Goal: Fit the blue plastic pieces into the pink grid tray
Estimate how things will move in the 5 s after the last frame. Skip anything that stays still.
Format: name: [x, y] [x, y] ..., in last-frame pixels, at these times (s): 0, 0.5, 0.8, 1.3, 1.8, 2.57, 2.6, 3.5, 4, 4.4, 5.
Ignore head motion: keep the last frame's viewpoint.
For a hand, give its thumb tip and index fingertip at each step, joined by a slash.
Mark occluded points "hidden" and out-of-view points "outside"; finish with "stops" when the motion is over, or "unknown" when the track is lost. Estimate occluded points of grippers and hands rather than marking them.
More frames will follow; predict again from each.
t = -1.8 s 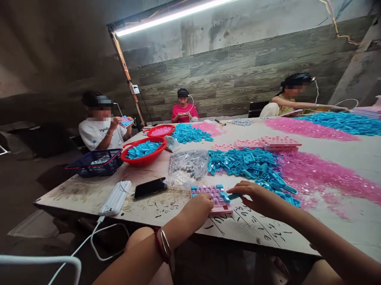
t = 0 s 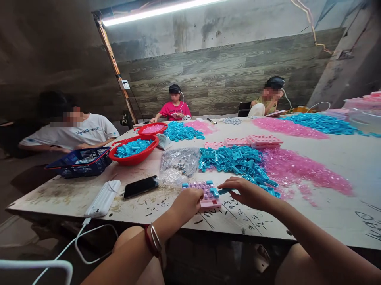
long blue spacebar keycap: [224, 191] [225, 191] [225, 188] [210, 195] [197, 198] [196, 200] [196, 200] stops
left hand: [199, 200]/[200, 204] [198, 200]/[201, 203] [198, 201]/[201, 202] [204, 200]/[206, 194] [192, 200]/[193, 201] [190, 201]/[193, 208] [190, 201]/[193, 209] [191, 201]/[190, 204] [192, 204]/[193, 206] [193, 205]/[192, 207] [195, 201]/[194, 198]
right hand: [234, 193]/[217, 189] [235, 192]/[216, 189] [234, 191]/[216, 186] [222, 194]/[212, 190] [208, 201]/[203, 199] [205, 202]/[203, 207] [205, 202]/[203, 207] [205, 202]/[203, 202] [203, 203]/[203, 204] [203, 205]/[202, 204] [230, 179]/[226, 177]

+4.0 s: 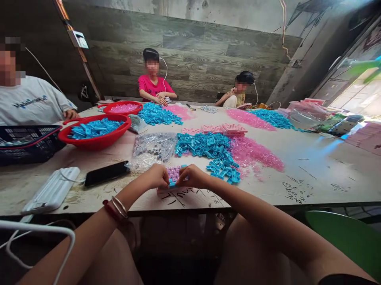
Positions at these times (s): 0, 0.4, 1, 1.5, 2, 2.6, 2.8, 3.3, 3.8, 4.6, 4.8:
pink grid tray filled with keycaps: [173, 177] [173, 178] [175, 183] [176, 182] [177, 182] [170, 186] [170, 186] [170, 186] [176, 186] [171, 184] [170, 184]
long blue spacebar keycap: [172, 184] [171, 185] [173, 187] [174, 186] [173, 187] [167, 192] [167, 192] [167, 192] [170, 189] hidden hidden
short blue keycap: hidden hidden hidden hidden hidden hidden [204, 159] [200, 169] [189, 189] [198, 182] [196, 179]
left hand: [167, 188]/[167, 190] [167, 189]/[167, 191] [169, 185]/[168, 183] [177, 192]/[178, 172] [177, 198]/[179, 168] [157, 163]/[162, 160] [157, 164]/[161, 162] [152, 163]/[158, 163] [176, 181]/[182, 178] [187, 192]/[187, 191] [188, 193]/[187, 191]
right hand: [177, 187]/[177, 188] [177, 189]/[176, 188] [203, 164]/[200, 162] [215, 159]/[211, 153] [208, 160]/[204, 159] [208, 162]/[204, 158] [205, 162]/[201, 158] [201, 172]/[193, 162] [194, 194]/[185, 191] [201, 184]/[194, 181] [201, 182]/[191, 179]

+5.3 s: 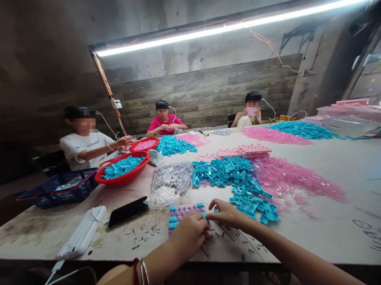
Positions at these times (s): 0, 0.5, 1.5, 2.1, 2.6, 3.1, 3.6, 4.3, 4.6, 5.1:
short blue keycap: [217, 211] hidden hidden [221, 208] [215, 214] [216, 213] [218, 214] [219, 215] [218, 213] [204, 222]
left hand: [205, 231]/[208, 233] [199, 212]/[204, 214] [198, 216]/[201, 214] [206, 236]/[201, 233] [206, 231]/[201, 231] [204, 231]/[203, 230] [204, 231]/[203, 228] [201, 229]/[202, 228] [202, 229]/[202, 229] [200, 228]/[197, 221]
right hand: [206, 214]/[209, 209] [204, 217]/[211, 218] [200, 219]/[211, 222] [224, 209]/[221, 210] [221, 218]/[213, 213] [226, 214]/[218, 212] [225, 215]/[220, 214] [225, 215]/[221, 214] [225, 216]/[221, 213] [214, 228]/[208, 223]

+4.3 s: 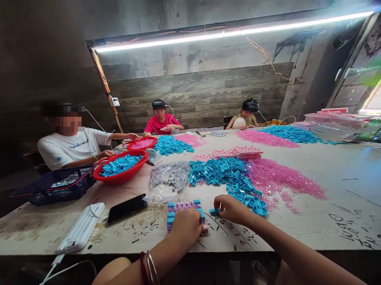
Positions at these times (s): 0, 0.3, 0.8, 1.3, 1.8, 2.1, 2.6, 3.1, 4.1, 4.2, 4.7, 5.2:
pink grid tray filled with keycaps: [186, 218] [186, 217] [188, 218] [185, 214] [185, 213] [184, 213] [184, 212] [185, 214] [187, 217] [187, 216] [194, 208] [200, 191]
short blue keycap: [215, 212] [214, 210] [202, 218] [199, 218] [201, 217] [200, 216] [199, 216] [201, 217] [201, 222] [199, 222] hidden hidden
left hand: [198, 224]/[199, 224] [199, 224]/[199, 224] [197, 224]/[195, 217] [195, 225]/[196, 225] [198, 223]/[199, 229] [195, 223]/[200, 226] [193, 222]/[199, 222] [195, 222]/[199, 217] [202, 229]/[201, 212] [199, 232]/[199, 202] [203, 226]/[200, 191] [189, 196]/[177, 172]
right hand: [220, 212]/[216, 211] [221, 213]/[217, 210] [210, 223]/[205, 219] [205, 226]/[202, 226] [205, 224]/[205, 228] [206, 224]/[202, 230] [206, 222]/[200, 229] [205, 223]/[204, 234] [202, 216]/[204, 217] [202, 205]/[207, 211] [200, 217]/[198, 220] [205, 216]/[201, 206]

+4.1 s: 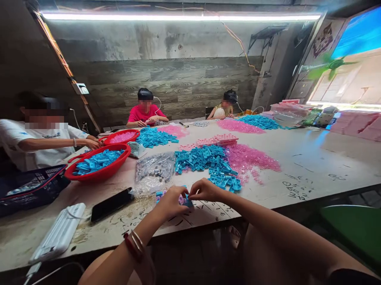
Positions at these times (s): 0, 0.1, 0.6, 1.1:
pink grid tray filled with keycaps: [175, 202] [175, 201] [181, 193] [186, 176]
left hand: [189, 210]/[188, 196] [186, 213]/[186, 188] [190, 207]/[185, 177] [176, 182]/[163, 162]
right hand: [189, 198]/[190, 199] [188, 189]/[193, 194] [187, 200]/[185, 203] [191, 197]/[188, 189]

